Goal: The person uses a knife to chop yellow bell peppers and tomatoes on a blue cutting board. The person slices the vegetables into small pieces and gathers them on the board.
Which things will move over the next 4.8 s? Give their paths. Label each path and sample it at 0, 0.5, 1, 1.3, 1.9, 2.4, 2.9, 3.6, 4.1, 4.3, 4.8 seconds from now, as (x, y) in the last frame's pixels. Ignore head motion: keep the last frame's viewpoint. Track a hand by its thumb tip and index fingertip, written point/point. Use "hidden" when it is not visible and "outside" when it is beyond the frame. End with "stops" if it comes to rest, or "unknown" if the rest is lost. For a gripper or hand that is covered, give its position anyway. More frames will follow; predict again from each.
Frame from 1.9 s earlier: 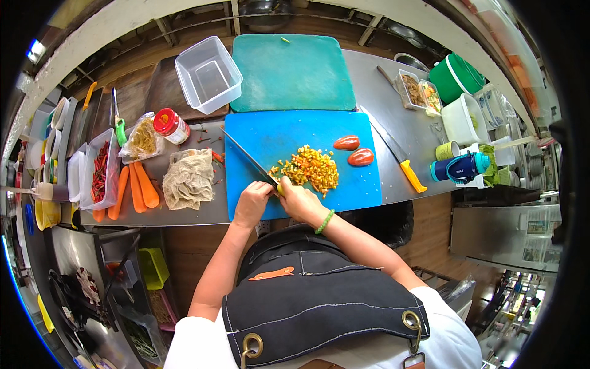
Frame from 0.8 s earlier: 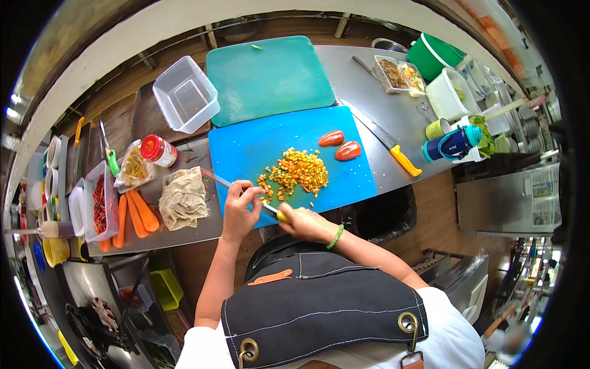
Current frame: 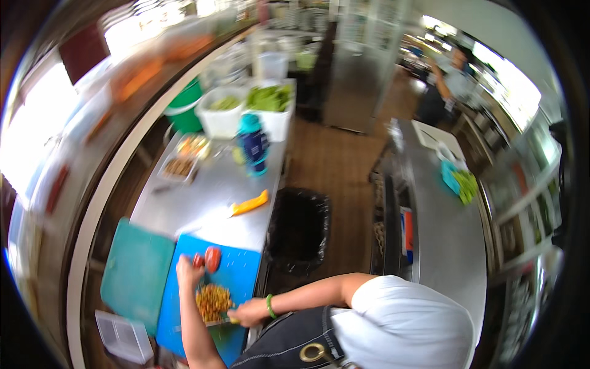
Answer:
chef's knife with yellow-green handle: (218, 323) (209, 315) (210, 311) (212, 329) (201, 330) (212, 333) (217, 332) (204, 337) (224, 332) (207, 339) (226, 329)
red tomato half: (198, 261) (184, 300) (222, 328) (222, 328) stops
left hand: (203, 263)/(192, 262) (185, 308)/(182, 298) (224, 336)/(222, 328) (225, 338)/(222, 330) (231, 339)/(225, 331) stops
right hand: (243, 322)/(237, 317) (236, 318)/(228, 310) (242, 309)/(238, 301) (244, 317)/(239, 311) (226, 321)/(220, 314) (240, 322)/(235, 316) (246, 317)/(241, 312) (233, 326)/(226, 319) (255, 320)/(248, 314) (234, 328)/(227, 322) (256, 316)/(250, 310)

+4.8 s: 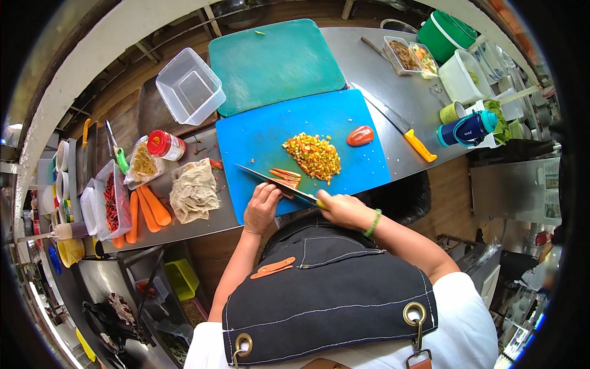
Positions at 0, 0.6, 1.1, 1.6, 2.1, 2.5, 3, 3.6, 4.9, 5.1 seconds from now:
chef's knife with yellow-green handle: (286, 186) (275, 180) (274, 186) (269, 166) (278, 140) (302, 143) (287, 166) (294, 161) (291, 159) (289, 159)
red tomato half: (284, 187) (280, 187) (272, 188) (287, 169) (276, 166) (287, 170) (272, 182) (279, 175) (283, 171) (282, 169)
left hand: (280, 196)/(279, 191) (278, 195)/(277, 189) (276, 198)/(278, 191) (285, 190)/(286, 184) (278, 187)/(261, 158) (290, 181)/(289, 151) (270, 194)/(257, 170) (281, 186)/(272, 170) (287, 173)/(280, 171) (289, 172)/(281, 169)
right hand: (322, 210)/(325, 200) (313, 204)/(318, 194) (308, 208)/(312, 198) (305, 184)/(302, 172) (310, 175)/(311, 160) (324, 183)/(329, 171) (312, 195)/(318, 185) (315, 191)/(321, 181) stops

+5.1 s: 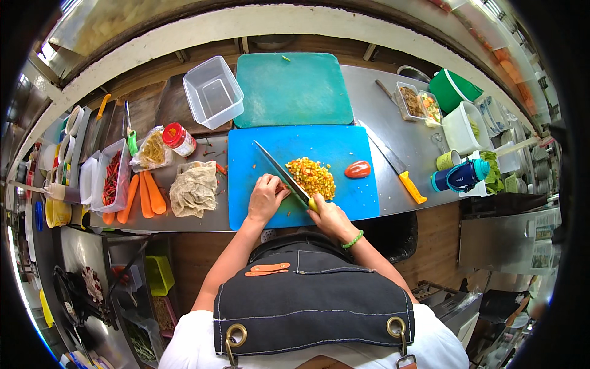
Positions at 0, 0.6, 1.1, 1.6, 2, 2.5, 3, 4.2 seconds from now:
chef's knife with yellow-green handle: (289, 179) (279, 172) (268, 167) (268, 167) (275, 179) (266, 175) (261, 170) (277, 184)
left hand: (286, 192)/(279, 187) (282, 196)/(276, 194) (283, 197)/(278, 194) (282, 197)/(277, 193) (280, 196)/(274, 192) (278, 198)/(276, 191) (278, 198)/(273, 194) (310, 181)/(310, 168)
right hand: (309, 211)/(316, 202) (305, 207)/(312, 198) (293, 197)/(298, 189) (290, 196)/(296, 187) (299, 210)/(306, 203) (290, 206)/(295, 197) (286, 200)/(292, 193) (310, 218)/(312, 203)

